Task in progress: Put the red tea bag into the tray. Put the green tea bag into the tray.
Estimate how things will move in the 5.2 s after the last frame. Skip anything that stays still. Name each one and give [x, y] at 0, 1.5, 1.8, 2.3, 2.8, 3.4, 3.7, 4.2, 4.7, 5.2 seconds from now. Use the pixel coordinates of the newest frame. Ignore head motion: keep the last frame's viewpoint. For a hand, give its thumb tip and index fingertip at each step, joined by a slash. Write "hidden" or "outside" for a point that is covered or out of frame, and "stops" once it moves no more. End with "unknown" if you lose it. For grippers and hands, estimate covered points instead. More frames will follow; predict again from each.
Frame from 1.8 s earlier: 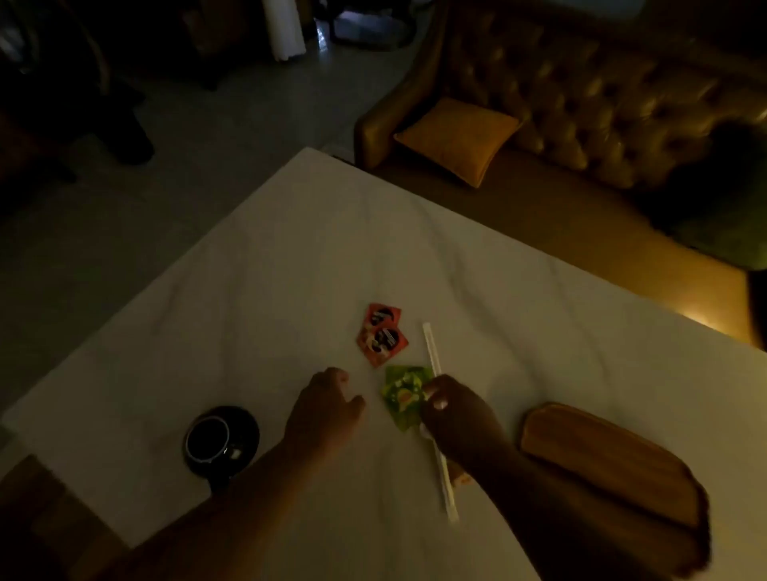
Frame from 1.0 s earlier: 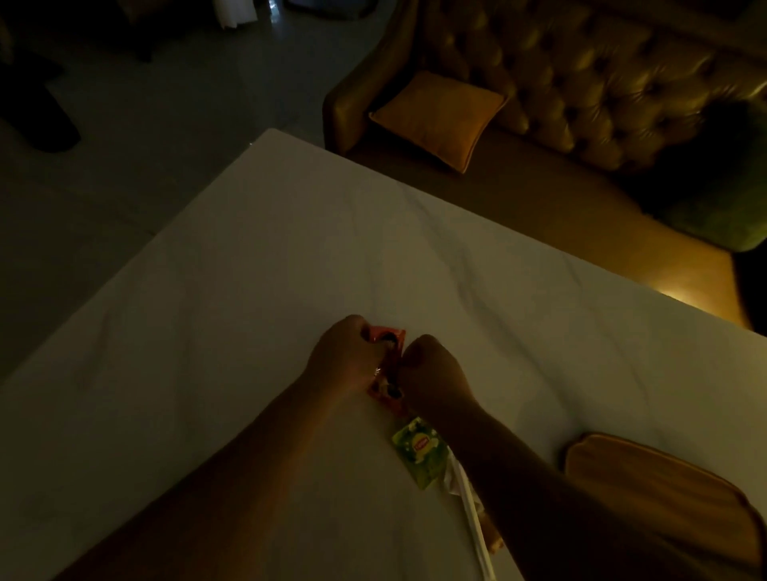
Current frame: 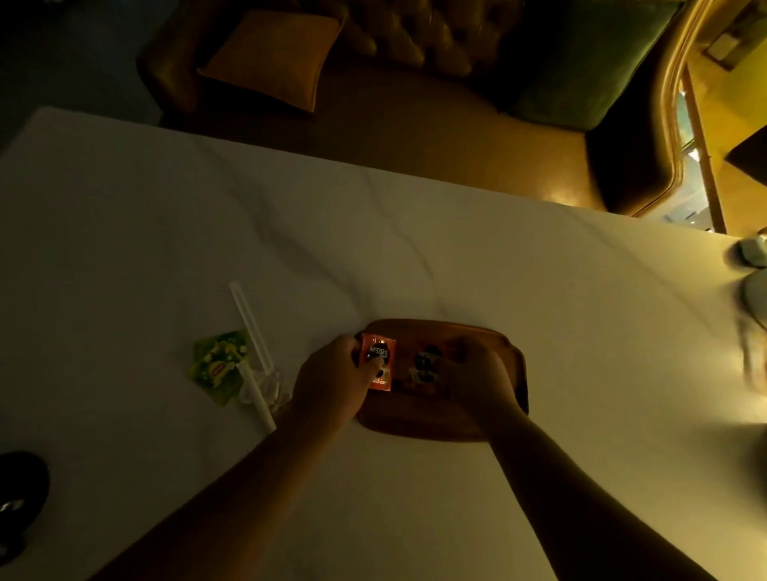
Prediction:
red Nescafe sachet: [378, 362] [385, 332] [386, 335] [383, 339] [382, 345] stops
red Nescafe sachet: [429, 367] [426, 342] stops
green Lipton tea bag: [218, 374] [218, 374] [218, 374] [218, 374] [218, 374] [215, 368] [187, 371] [248, 339] [361, 389] [386, 400]
green Lipton tea bag: [224, 350] [224, 350] [224, 350] [224, 350] [224, 350] [225, 351] [211, 353] [298, 339] [435, 387] [426, 401]
left hand: [383, 356]/[360, 356] [406, 388]/[395, 335] [399, 392]/[394, 342] [395, 396]/[391, 350] [264, 368]/[266, 349] [213, 385]/[189, 358] [187, 372]/[170, 367] [225, 350]/[241, 344] [355, 390]/[349, 379] [384, 405]/[368, 387]
right hand: [433, 357]/[441, 347] [414, 412]/[415, 351] [412, 409]/[413, 352] [410, 407]/[412, 349] [323, 404]/[322, 385] [213, 376]/[227, 335] [189, 366]/[210, 347] [299, 345]/[290, 343] [441, 400]/[436, 380] [441, 406]/[452, 379]

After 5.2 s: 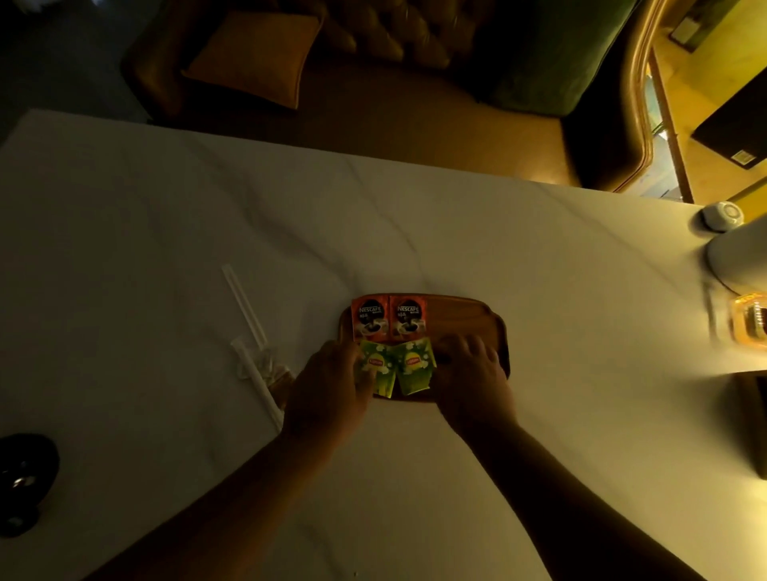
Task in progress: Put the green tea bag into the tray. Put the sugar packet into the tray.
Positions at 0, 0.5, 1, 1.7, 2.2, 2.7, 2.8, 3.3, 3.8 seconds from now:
brown sugar packet: [280, 386] [280, 386] [280, 386] [280, 386] [280, 386] [280, 386] [280, 386] [280, 386] [267, 377]
left hand: [375, 368]/[359, 354] [391, 415]/[387, 375] [370, 416]/[369, 375] [374, 406]/[367, 363] [366, 358]/[380, 323] [365, 358]/[376, 325] [366, 359]/[375, 325] [276, 379]/[268, 364] [249, 372]/[241, 358]
right hand: [428, 368]/[438, 344] [425, 416]/[413, 374] [408, 417]/[399, 371] [406, 394]/[400, 353] [399, 366]/[395, 326] [397, 366]/[397, 329] [397, 367]/[397, 330] [293, 381]/[301, 370] [267, 379]/[284, 373]

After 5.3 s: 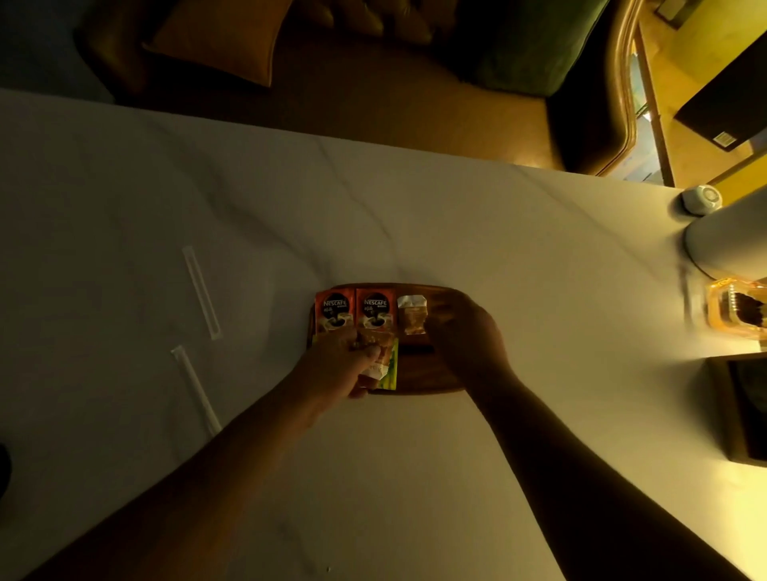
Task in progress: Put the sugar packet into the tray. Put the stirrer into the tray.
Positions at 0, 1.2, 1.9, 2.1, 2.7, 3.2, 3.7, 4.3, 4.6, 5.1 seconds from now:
brown sugar packet: [378, 356] [418, 362] [414, 366] [413, 366] [404, 369] stops
white wrapped stirrer: [198, 393] [198, 393] [198, 393] [198, 393] [174, 404] [109, 391] [148, 392] [308, 348] [397, 344] [440, 334]
white wrapped stirrer: [203, 294] [203, 294] [203, 294] [203, 294] [203, 294] [209, 328] [223, 360] [343, 322] [438, 329] [451, 331]
left hand: [380, 347]/[385, 343] [378, 397]/[384, 366] [380, 391]/[385, 358] [381, 385]/[385, 356] [223, 406]/[188, 389] [122, 398]/[118, 399] [149, 407]/[143, 405] [310, 346]/[307, 355] [403, 339]/[396, 353] [444, 326]/[434, 339]
right hand: [421, 319]/[420, 304] [425, 359]/[423, 358] [410, 355]/[409, 352] [413, 353]/[413, 352] [230, 346]/[227, 313] [200, 361]/[197, 346] [228, 381]/[238, 374] [346, 361]/[344, 357] [440, 364]/[438, 364] [465, 356]/[467, 361]

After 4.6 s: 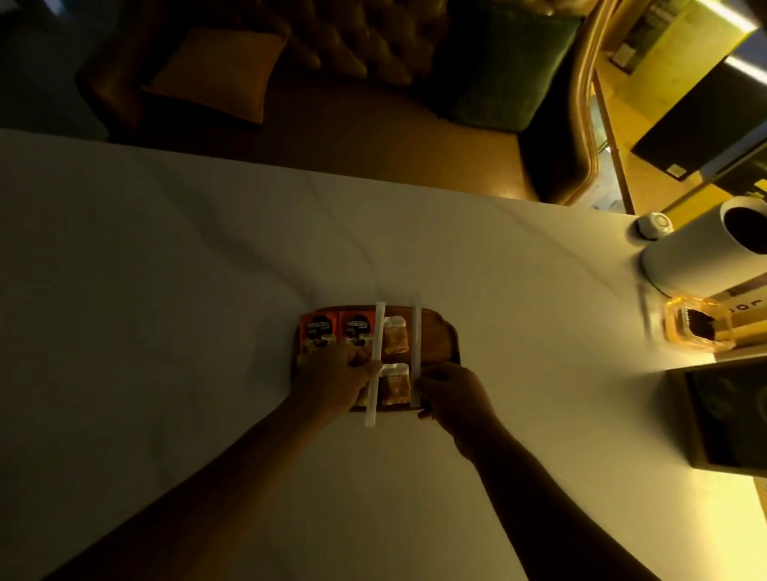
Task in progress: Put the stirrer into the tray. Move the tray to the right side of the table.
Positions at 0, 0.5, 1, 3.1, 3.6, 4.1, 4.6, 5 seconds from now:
white wrapped stirrer: [375, 363] [418, 353] [416, 358] [672, 540] stops
white wrapped stirrer: [416, 349] [431, 350] [424, 352] [677, 552] stops
wooden tray: [376, 358] [376, 358] [376, 358] [377, 358] [346, 374] [249, 408] [273, 421] [407, 444]
left hand: [381, 358]/[374, 371] [420, 345]/[411, 357] [421, 356]/[413, 349] unknown
right hand: [416, 380]/[413, 381] [440, 373]/[442, 378] [439, 379]/[433, 361] [455, 353]/[454, 344] [419, 370]/[412, 364] [333, 417]/[342, 396] [360, 444]/[372, 429] [501, 497]/[502, 485]

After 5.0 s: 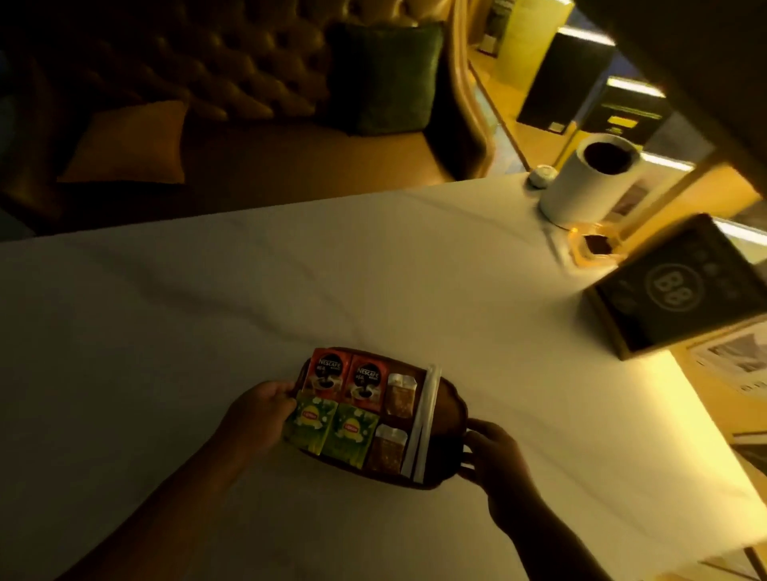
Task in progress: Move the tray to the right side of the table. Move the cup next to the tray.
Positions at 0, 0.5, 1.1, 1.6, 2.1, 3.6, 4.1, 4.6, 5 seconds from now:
wooden tray: [379, 417] [574, 413] [595, 390] [589, 382] stops
black cup with white interior: outside outside outside outside outside outside outside outside [80, 445]
left hand: [300, 398]/[306, 385] [525, 348]/[525, 341] [572, 319]/[566, 318] [537, 297]/[518, 306] [368, 436]/[358, 404] unknown
right hand: [466, 432]/[466, 423] [643, 477]/[633, 472] [656, 458]/[642, 458] [642, 476]/[631, 474] [477, 499]/[485, 445] outside unknown

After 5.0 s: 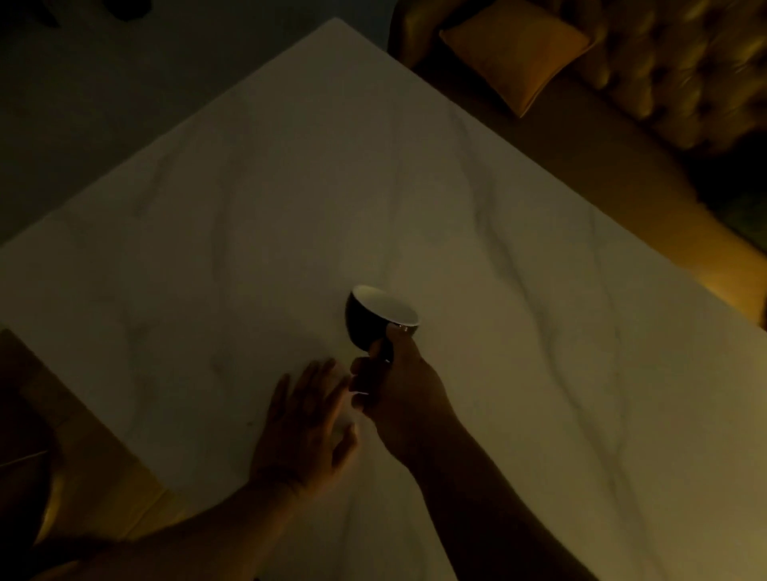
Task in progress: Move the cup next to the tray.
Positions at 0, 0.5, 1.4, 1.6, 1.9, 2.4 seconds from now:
black cup with white interior: [381, 320] [476, 407] outside outside outside outside
left hand: [351, 425]/[345, 374] [372, 427]/[358, 385] outside outside outside outside
right hand: [384, 332]/[362, 355] [500, 435]/[470, 459] outside outside outside outside

